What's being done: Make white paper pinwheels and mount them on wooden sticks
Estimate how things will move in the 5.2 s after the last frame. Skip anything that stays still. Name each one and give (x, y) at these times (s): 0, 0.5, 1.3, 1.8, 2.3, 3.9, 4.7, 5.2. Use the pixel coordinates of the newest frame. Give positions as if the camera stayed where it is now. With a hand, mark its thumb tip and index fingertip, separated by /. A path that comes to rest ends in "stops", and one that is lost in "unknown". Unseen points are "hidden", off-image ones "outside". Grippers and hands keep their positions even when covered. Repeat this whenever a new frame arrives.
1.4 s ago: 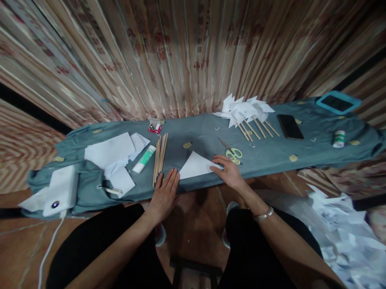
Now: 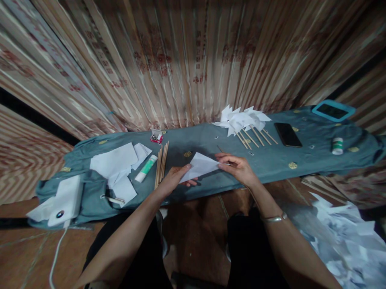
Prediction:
creased white paper square: (200, 167) (205, 173) (193, 149) (190, 145) (187, 143) (191, 144) (193, 145) (195, 146)
scissors with pale green handles: (223, 156) (223, 156) (225, 157) (212, 151) (207, 158) (202, 165) stops
left hand: (192, 165)/(197, 175) (197, 171)/(195, 170) (188, 157)/(187, 156) (184, 150)/(183, 150) (180, 148)/(179, 148) (184, 150)/(181, 149) (186, 151)/(184, 152) (187, 152)/(185, 153)
right hand: (218, 166)/(218, 165) (229, 158)/(226, 155) (230, 161)/(230, 159) (223, 160)/(219, 160) (216, 169)/(210, 167) (214, 179)/(208, 174) (212, 176)/(208, 173) (211, 177)/(207, 173)

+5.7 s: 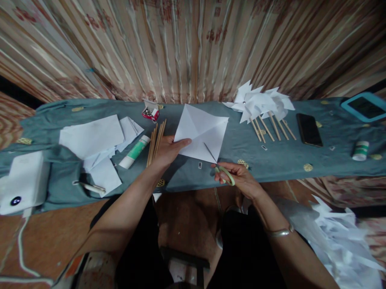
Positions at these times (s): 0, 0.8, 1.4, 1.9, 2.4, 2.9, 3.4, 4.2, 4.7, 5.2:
creased white paper square: (201, 133) (204, 136) (203, 136) (206, 146) (210, 156) (212, 152) (211, 135) (189, 125) (191, 126) (193, 127)
scissors with pale green handles: (219, 166) (219, 167) (218, 167) (226, 168) (249, 153) (240, 149) (234, 146) (221, 158) (212, 174) (211, 175)
right hand: (217, 174)/(211, 168) (217, 174)/(213, 171) (216, 173)/(213, 172) (230, 179)/(220, 174) (237, 157)/(245, 140) (231, 154)/(235, 144) (222, 148)/(227, 144) (215, 160)/(212, 158) (208, 181)/(201, 178) (207, 180)/(202, 178)

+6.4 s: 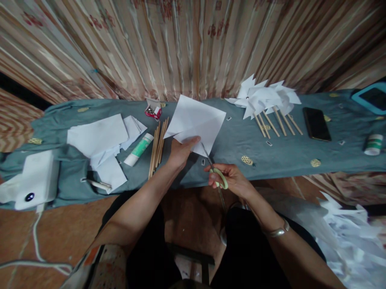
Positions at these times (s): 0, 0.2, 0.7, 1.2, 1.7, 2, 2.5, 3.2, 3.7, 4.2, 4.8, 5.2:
creased white paper square: (196, 124) (196, 125) (199, 127) (200, 128) (202, 130) (203, 132) (203, 133) (204, 134) (203, 134) (202, 133) (197, 130) (213, 146)
scissors with pale green handles: (213, 169) (213, 168) (214, 168) (214, 167) (215, 167) (215, 167) (215, 166) (215, 166) (215, 166) (214, 166) (241, 163) (259, 142)
left hand: (201, 138)/(195, 136) (201, 138)/(195, 135) (202, 142)/(197, 135) (203, 143)/(198, 139) (205, 146)/(200, 141) (206, 147)/(201, 140) (206, 148)/(202, 142) (207, 149)/(203, 146) (207, 149)/(203, 149) (206, 148)/(201, 144) (200, 146)/(194, 135) (208, 162)/(204, 154)
right hand: (208, 175)/(207, 174) (208, 175)/(206, 174) (208, 174)/(206, 172) (208, 175)/(207, 172) (208, 173)/(206, 171) (206, 176)/(207, 171) (207, 175)/(208, 172) (207, 173)/(206, 172) (205, 174)/(206, 172) (206, 175)/(205, 171) (238, 167)/(231, 167) (251, 145)/(244, 141)

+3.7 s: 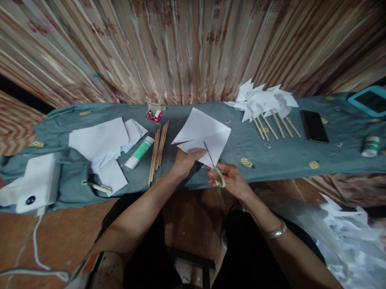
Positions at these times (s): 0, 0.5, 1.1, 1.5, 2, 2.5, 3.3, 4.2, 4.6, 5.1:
creased white paper square: (203, 136) (202, 136) (197, 133) (213, 148) (218, 150) (207, 139) (187, 125) (194, 127) (192, 128) (196, 130)
scissors with pale green handles: (215, 169) (214, 168) (240, 165) (258, 144) (250, 144) (236, 145) (218, 171) stops
left hand: (207, 152)/(203, 151) (206, 150)/(201, 146) (200, 149)/(194, 138) (208, 164)/(204, 156) (207, 150)/(209, 152) (210, 148)/(208, 144) (182, 130)/(180, 126) (188, 133)/(187, 131) (186, 133)/(185, 129) (189, 134)/(189, 131)
right hand: (206, 177)/(207, 174) (206, 177)/(205, 173) (238, 169)/(231, 169) (250, 148)/(243, 144) (236, 152)/(239, 146) (222, 147)/(227, 144) (217, 174)/(208, 178) (214, 175)/(208, 178) stops

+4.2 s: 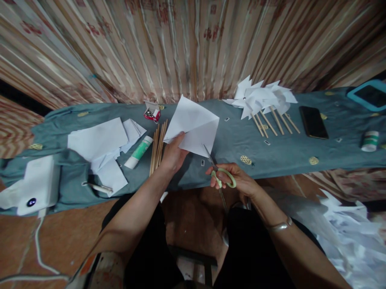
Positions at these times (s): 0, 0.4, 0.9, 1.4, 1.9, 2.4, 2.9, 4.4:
creased white paper square: (192, 126) (191, 126) (194, 129) (197, 131) (198, 131) (199, 133) (200, 133) (191, 130)
scissors with pale green handles: (217, 169) (215, 168) (216, 168) (216, 167) (217, 166) (217, 166) (217, 166) (227, 173)
left hand: (186, 132)/(186, 130) (185, 132)/(184, 128) (188, 133)/(187, 130) (190, 135)/(189, 132) (192, 136)/(192, 134) (194, 138)/(193, 136) (194, 138)/(194, 137) (186, 135)/(185, 130)
right hand: (214, 173)/(207, 177) (212, 175)/(207, 176) (212, 173)/(207, 174) (212, 172)/(208, 173) (211, 171)/(208, 173) (211, 171)/(209, 174) (211, 171)/(210, 174) (227, 179)/(219, 181)

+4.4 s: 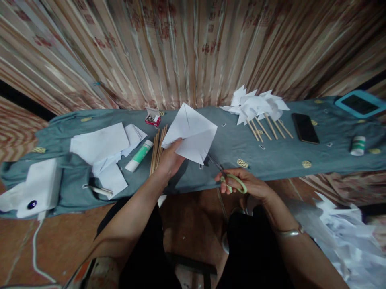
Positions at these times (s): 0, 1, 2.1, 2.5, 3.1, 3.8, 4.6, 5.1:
creased white paper square: (190, 134) (212, 162) (203, 143) (191, 132) (194, 134) (193, 134) (195, 136) (197, 137)
scissors with pale green handles: (224, 175) (240, 153) (229, 148) (220, 161) (215, 170) stops
left hand: (185, 139)/(184, 135) (204, 158)/(204, 156) (205, 152)/(199, 143) (192, 142)/(188, 138) (195, 142)/(191, 139) (195, 142)/(190, 139) (198, 144)/(193, 138) (199, 146)/(195, 138)
right hand: (223, 180)/(217, 183) (229, 162)/(231, 154) (215, 151)/(220, 148) (218, 159)/(210, 164) (212, 174)/(207, 179) (211, 175)/(208, 179) (211, 175)/(207, 177) (211, 174)/(208, 176)

